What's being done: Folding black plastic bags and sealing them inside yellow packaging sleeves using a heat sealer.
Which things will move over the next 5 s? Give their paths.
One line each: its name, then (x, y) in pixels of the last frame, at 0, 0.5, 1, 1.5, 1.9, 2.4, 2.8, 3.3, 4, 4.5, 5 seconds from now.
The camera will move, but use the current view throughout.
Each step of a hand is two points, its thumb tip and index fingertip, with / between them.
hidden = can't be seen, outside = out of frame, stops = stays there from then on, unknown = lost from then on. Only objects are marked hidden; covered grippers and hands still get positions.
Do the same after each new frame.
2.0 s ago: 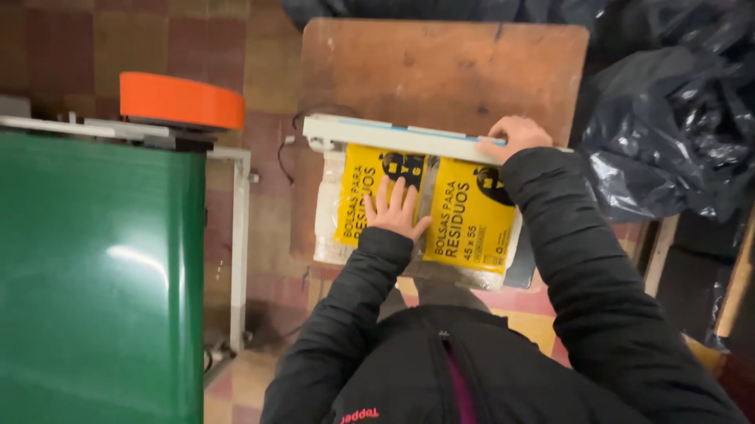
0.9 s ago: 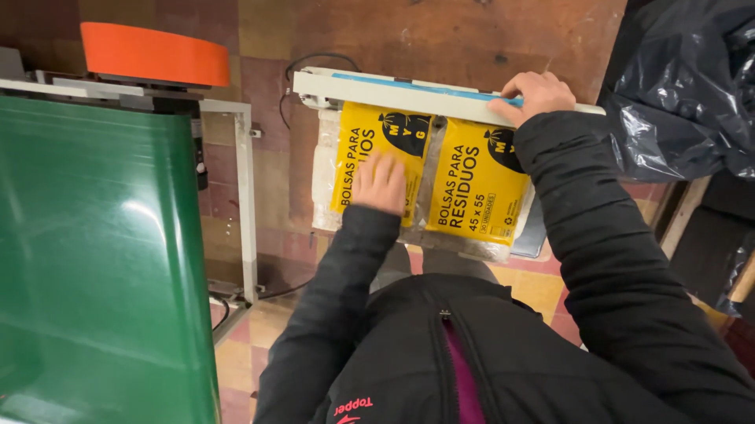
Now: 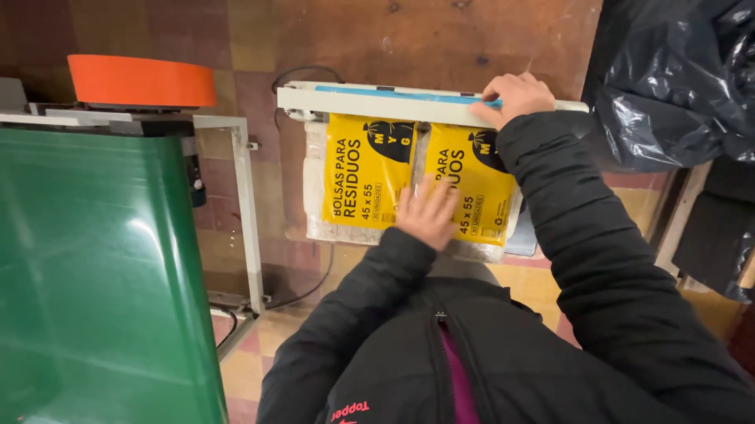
white heat sealer arm with black handle: (436, 111) (431, 102) (433, 105) (429, 185) outside outside outside hidden hidden hidden hidden
filled yellow bag package: (368, 172) (368, 172) (368, 172) (378, 171) (380, 159) (384, 187) (376, 239) (485, 266) outside outside hidden
filled yellow bag package: (470, 185) (470, 185) (470, 185) (470, 185) (470, 185) (461, 195) (494, 220) (468, 297) outside outside hidden
left hand: (450, 221)/(447, 189) (470, 241)/(470, 212) (374, 173)/(330, 148) (377, 170)/(333, 153) (371, 161)/(337, 146) (367, 192)/(353, 176) (371, 258)/(358, 251) (463, 272)/(454, 254) outside outside outside
right hand: (474, 108)/(489, 100) (475, 105)/(490, 99) (478, 106)/(492, 99) (482, 106)/(497, 101) (514, 137)/(510, 147) (481, 180)/(493, 153) (528, 212)/(534, 183) (520, 270)/(515, 239) outside outside (216, 370)/(214, 366)

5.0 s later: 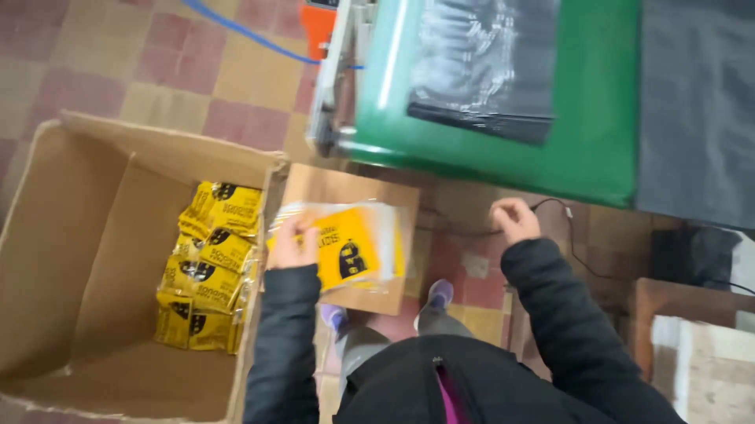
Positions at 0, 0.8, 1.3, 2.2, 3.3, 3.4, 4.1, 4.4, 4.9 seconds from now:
black plastic bag: (486, 59) (513, 16) (547, 40) (531, 28) (533, 85) (533, 83) (524, 120) (527, 113) (522, 98)
left hand: (313, 226)/(302, 217) (516, 131)/(519, 118) (486, 118)/(486, 109) (467, 41)/(454, 41) (486, 112)/(487, 65) (481, 124)/(487, 80) (498, 88)/(496, 96) (504, 77)/(491, 74) (656, 185)/(683, 176)
right hand: (495, 210)/(494, 205) (529, 98)/(519, 116) (607, 153)/(599, 165) outside (561, 80)/(585, 50) (543, 95)/(553, 68) (547, 144)/(542, 139) (554, 182)/(547, 185) (637, 236)/(633, 222)

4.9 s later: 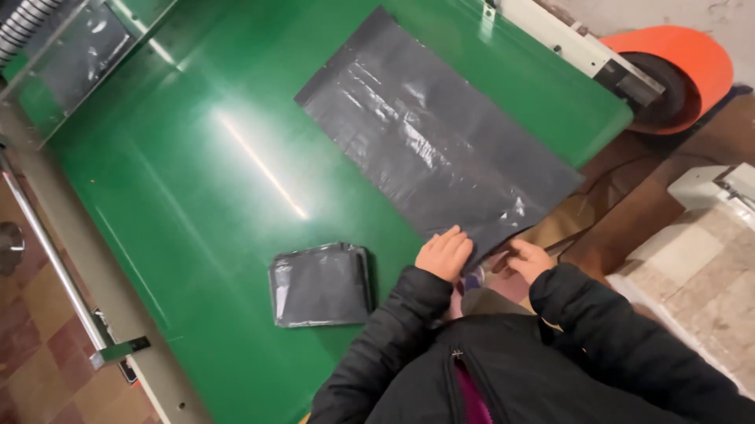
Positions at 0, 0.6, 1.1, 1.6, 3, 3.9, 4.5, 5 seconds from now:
black plastic bag: (436, 141) (399, 141) (404, 150) (431, 171) (448, 183) (480, 168) (441, 189) hidden
left hand: (461, 257)/(468, 238) (361, 172)/(356, 170) (358, 180)/(358, 182) (354, 186)/(350, 193) (459, 237)/(457, 230) (433, 144)/(414, 146) (363, 381)/(361, 381) outside
right hand: (512, 261)/(500, 248) (429, 81)/(442, 54) (394, 72)/(414, 58) (449, 104)/(438, 90) (459, 244)/(439, 218) (508, 148)/(520, 127) (425, 187)/(438, 178) unknown

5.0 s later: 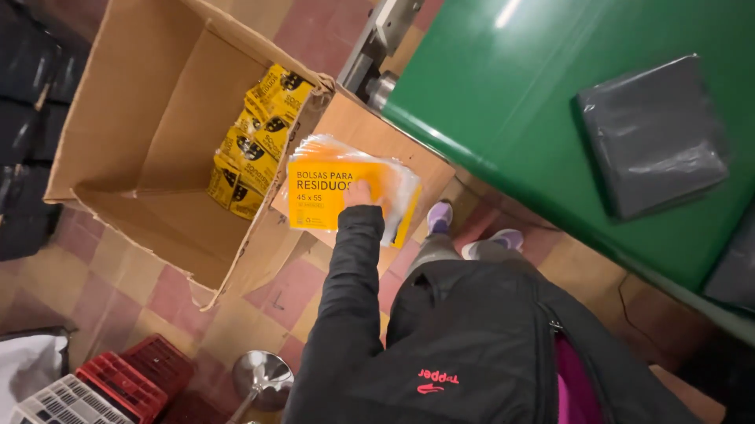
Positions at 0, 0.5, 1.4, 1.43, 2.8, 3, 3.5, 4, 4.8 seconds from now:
black plastic bag: (652, 137) (652, 137) (652, 137) (652, 137) (652, 137) (652, 137) (628, 140) (621, 148) (642, 152)
black plastic bag: hidden hidden (753, 343) (747, 337) (705, 305) (733, 285) hidden hidden hidden
yellow packaging sleeve: (339, 194) (343, 200) outside outside outside outside outside outside outside
left hand: (385, 199)/(370, 191) (377, 191)/(370, 192) outside outside (692, 261)/(700, 259) (715, 247)/(715, 242) (627, 93)/(631, 48) (596, 127)/(589, 121) (384, 186)/(375, 187)

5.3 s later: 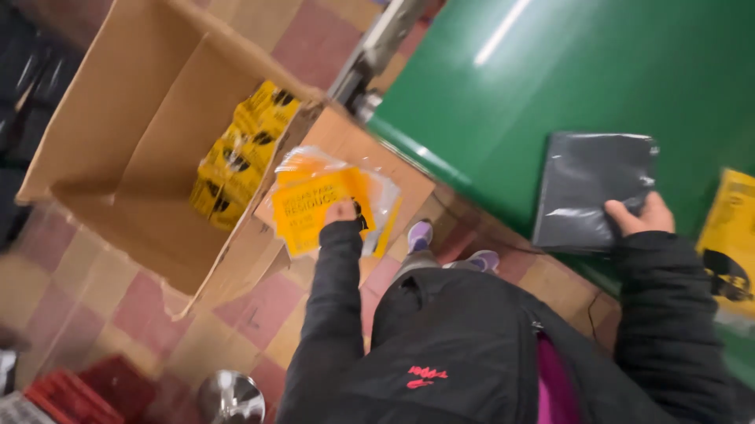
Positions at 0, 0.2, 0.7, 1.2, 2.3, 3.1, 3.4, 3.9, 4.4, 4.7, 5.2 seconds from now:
black plastic bag: (593, 192) (598, 220) (624, 264) (565, 225) (558, 212) hidden hidden hidden hidden hidden hidden
yellow packaging sleeve: (731, 241) (731, 241) (731, 241) (731, 241) (731, 241) (731, 241) outside outside outside outside hidden
yellow packaging sleeve: (322, 210) (378, 152) (632, 128) (639, 108) (614, 120) outside outside outside outside outside outside
yellow packaging sleeve: hidden (421, 196) (624, 332) stops
left hand: (353, 199)/(353, 203) (425, 178)/(425, 178) (617, 179)/(612, 166) (644, 181)/(642, 165) (543, 164)/(539, 161) outside outside outside outside outside outside
right hand: (609, 205)/(626, 193) (633, 230)/(638, 213) (680, 282)/(690, 258) (617, 232)/(630, 211) (642, 193)/(634, 201) outside outside outside outside outside outside

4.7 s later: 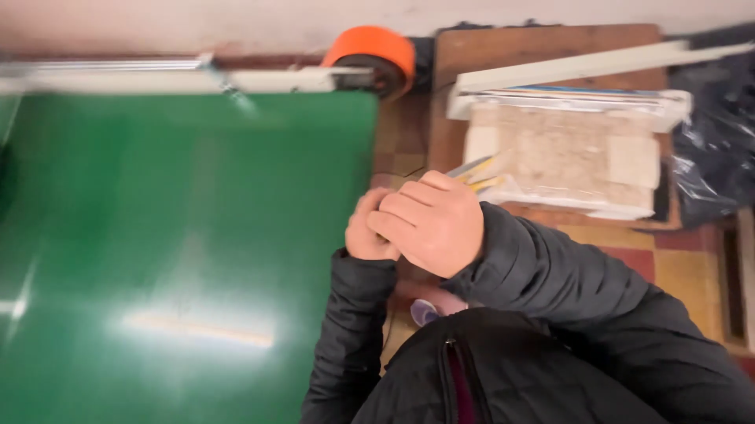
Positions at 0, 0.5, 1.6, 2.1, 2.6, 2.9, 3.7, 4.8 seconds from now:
white heat sealer arm with black handle: (602, 61) (602, 61) (602, 61) (602, 61) (602, 61) (602, 61) (598, 72) (572, 88)
yellow packaging sleeve: (474, 168) hidden (599, 156) (599, 160) (595, 161) (598, 158) (608, 142) (608, 142)
yellow packaging sleeve: (478, 186) (553, 186) (524, 147) (535, 149) (521, 150) (522, 148) (527, 132) (527, 132)
left hand: (410, 220)/(383, 191) (539, 166)/(538, 156) (505, 100)/(497, 112) (516, 98)/(505, 111) (499, 101)/(489, 112) (500, 99)/(489, 109) (564, 121)/(551, 119) (571, 128)/(550, 100)
right hand: (394, 236)/(378, 219) (632, 148)/(628, 142) (643, 126)/(642, 124) (637, 128)/(636, 127) (635, 127)/(637, 125) (638, 125)/(642, 123) (634, 56)/(645, 51) (613, 75)/(623, 74)

